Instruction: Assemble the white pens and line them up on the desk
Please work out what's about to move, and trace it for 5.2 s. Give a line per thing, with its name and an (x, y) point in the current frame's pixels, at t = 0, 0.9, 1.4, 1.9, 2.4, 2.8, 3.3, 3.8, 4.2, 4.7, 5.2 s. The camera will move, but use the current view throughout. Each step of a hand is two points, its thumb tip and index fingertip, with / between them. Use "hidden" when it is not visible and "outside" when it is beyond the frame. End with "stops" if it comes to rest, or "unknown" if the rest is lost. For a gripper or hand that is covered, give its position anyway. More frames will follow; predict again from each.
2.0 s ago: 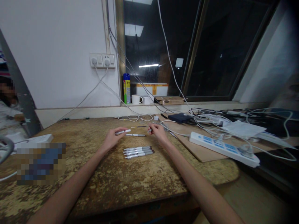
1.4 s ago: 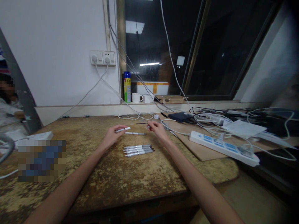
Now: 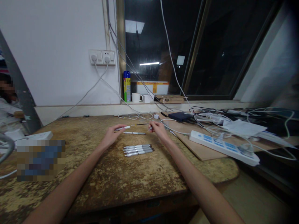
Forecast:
white pen: (123, 128) (126, 130) (127, 131) (126, 130) (128, 130) (129, 131) stops
grey pen grip section: (150, 128) hidden hidden (145, 126) (143, 126) (140, 128) hidden hidden hidden hidden hidden
left hand: (127, 128)/(128, 127) (130, 130)/(131, 129) (131, 132)/(133, 131) (129, 130)/(131, 129) (131, 131)/(132, 130) (131, 131)/(133, 130) (132, 131)/(134, 131) (133, 132)/(135, 131) (134, 133)/(135, 131) (133, 132)/(134, 131) (133, 127)/(134, 133)
right hand: (149, 121)/(149, 128) (142, 126)/(142, 130) (141, 126)/(142, 132) (147, 124)/(145, 123) (142, 126)/(141, 125) (139, 128)/(138, 128) (142, 126)/(139, 127) (141, 128)/(138, 127) (141, 127)/(138, 128) (140, 127)/(138, 128) (136, 127)/(134, 126)

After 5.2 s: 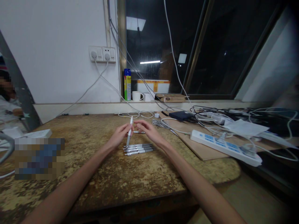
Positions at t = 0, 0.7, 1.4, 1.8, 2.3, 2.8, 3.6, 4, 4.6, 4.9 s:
white pen: (130, 131) (151, 124) (153, 123) stops
left hand: (133, 126)/(134, 132) (125, 122)/(129, 128) (124, 126)/(127, 131) (124, 131)/(127, 133) (125, 132)/(129, 134) stops
right hand: (137, 126)/(134, 125) (158, 111)/(156, 116) (161, 112)/(160, 116) stops

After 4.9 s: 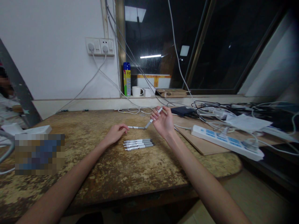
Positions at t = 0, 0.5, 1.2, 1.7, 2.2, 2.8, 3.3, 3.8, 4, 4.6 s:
white pen: (154, 118) (152, 118) (135, 124) (136, 128) (137, 138) stops
white pen: (135, 128) (135, 128) (135, 128) (135, 128) (135, 128) (135, 128) (134, 130) (129, 126) (129, 127) (133, 129)
left hand: (125, 130)/(129, 131) (128, 129)/(131, 130) (129, 122)/(127, 123) (130, 131)/(131, 131) (131, 138)/(133, 139) (125, 130)/(128, 130) (130, 133)/(135, 132) (130, 128)/(132, 127) (130, 128)/(131, 128) (129, 129)/(130, 130)
right hand: (162, 106)/(160, 111) (156, 107)/(154, 108) (142, 121)/(145, 129) (143, 132)/(147, 135) (144, 139)/(147, 140) (148, 128)/(148, 130) (143, 129)/(144, 129) (139, 126)/(140, 130) (139, 128)/(137, 127) (141, 130)/(139, 131)

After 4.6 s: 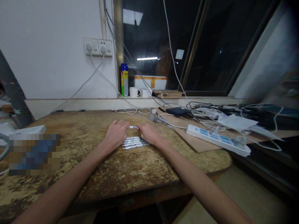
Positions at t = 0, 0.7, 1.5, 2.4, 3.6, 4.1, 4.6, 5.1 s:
white pen: (131, 127) (131, 125) (130, 119) (132, 119) (130, 122) (130, 122) (125, 120) (126, 120)
grey pen grip section: hidden hidden hidden hidden (139, 125) (140, 123) (142, 122) (145, 121)
left hand: (127, 128)/(128, 129) (129, 126)/(128, 130) (129, 126)/(129, 131) (129, 129)/(128, 134) (128, 128)/(127, 135) (129, 129)/(131, 129) stops
right hand: (139, 129)/(137, 130) (135, 127)/(135, 126) (134, 125)/(134, 128) (135, 128)/(134, 130) (135, 127)/(134, 126) (135, 126)/(134, 125) (139, 123)/(139, 123) (137, 124)/(137, 130)

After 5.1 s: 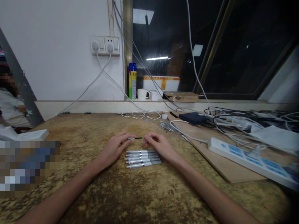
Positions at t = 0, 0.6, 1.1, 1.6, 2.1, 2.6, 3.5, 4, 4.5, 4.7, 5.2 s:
white pen: (130, 139) (121, 134) (121, 134) (122, 134) (124, 133) (124, 133) (124, 132) (125, 133) (126, 134) (128, 135) (129, 136)
thin ink refill: (139, 138) (143, 129) (143, 127) (146, 128) (146, 129) (145, 128) (147, 128) (148, 130) (147, 131) (145, 132) (144, 135)
grey pen grip section: (155, 131) (159, 130) (159, 129) (159, 133) (159, 133) (160, 129) (161, 134) (164, 136) (163, 136) (158, 137) (155, 135)
left hand: (132, 141)/(138, 139) (126, 133)/(128, 132) (126, 135)/(128, 134) (128, 135)/(129, 133) (127, 135)/(130, 132) (126, 135)/(127, 134) (127, 134)/(127, 134) (127, 134)/(128, 134) (128, 135)/(130, 136) (129, 136)/(131, 136) (131, 137)/(132, 137)
right hand: (145, 136)/(144, 143) (154, 130)/(153, 130) (155, 128)/(154, 130) (158, 125)/(156, 133) (158, 125)/(156, 134) (156, 128)/(155, 129) (160, 125)/(159, 134) (160, 123)/(161, 136) (160, 124)/(160, 137) (154, 129)/(154, 137) (149, 133)/(149, 138)

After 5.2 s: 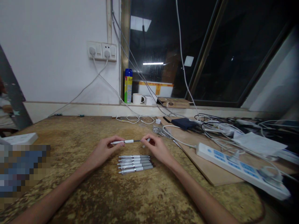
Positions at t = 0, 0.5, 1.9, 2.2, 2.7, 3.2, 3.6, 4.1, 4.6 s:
white pen: (123, 142) (120, 139) (128, 144) (129, 145) (129, 144) (130, 146) (129, 145) (126, 149) (135, 140)
grey pen grip section: (148, 141) (149, 134) hidden hidden hidden hidden hidden hidden hidden
left hand: (125, 143)/(126, 143) (122, 140)/(123, 143) (128, 145)/(128, 146) (128, 146)/(129, 146) (127, 146)/(129, 146) (128, 147)/(130, 147) (127, 145)/(128, 147) (128, 143)/(131, 144) (132, 149)/(133, 154)
right hand: (142, 139)/(142, 143) (147, 135)/(146, 134) (141, 141)/(138, 143) (142, 141)/(138, 143) (141, 144)/(138, 142) (141, 140)/(138, 141) (140, 143)/(137, 143) (134, 143)/(131, 140) (145, 120)/(142, 126)

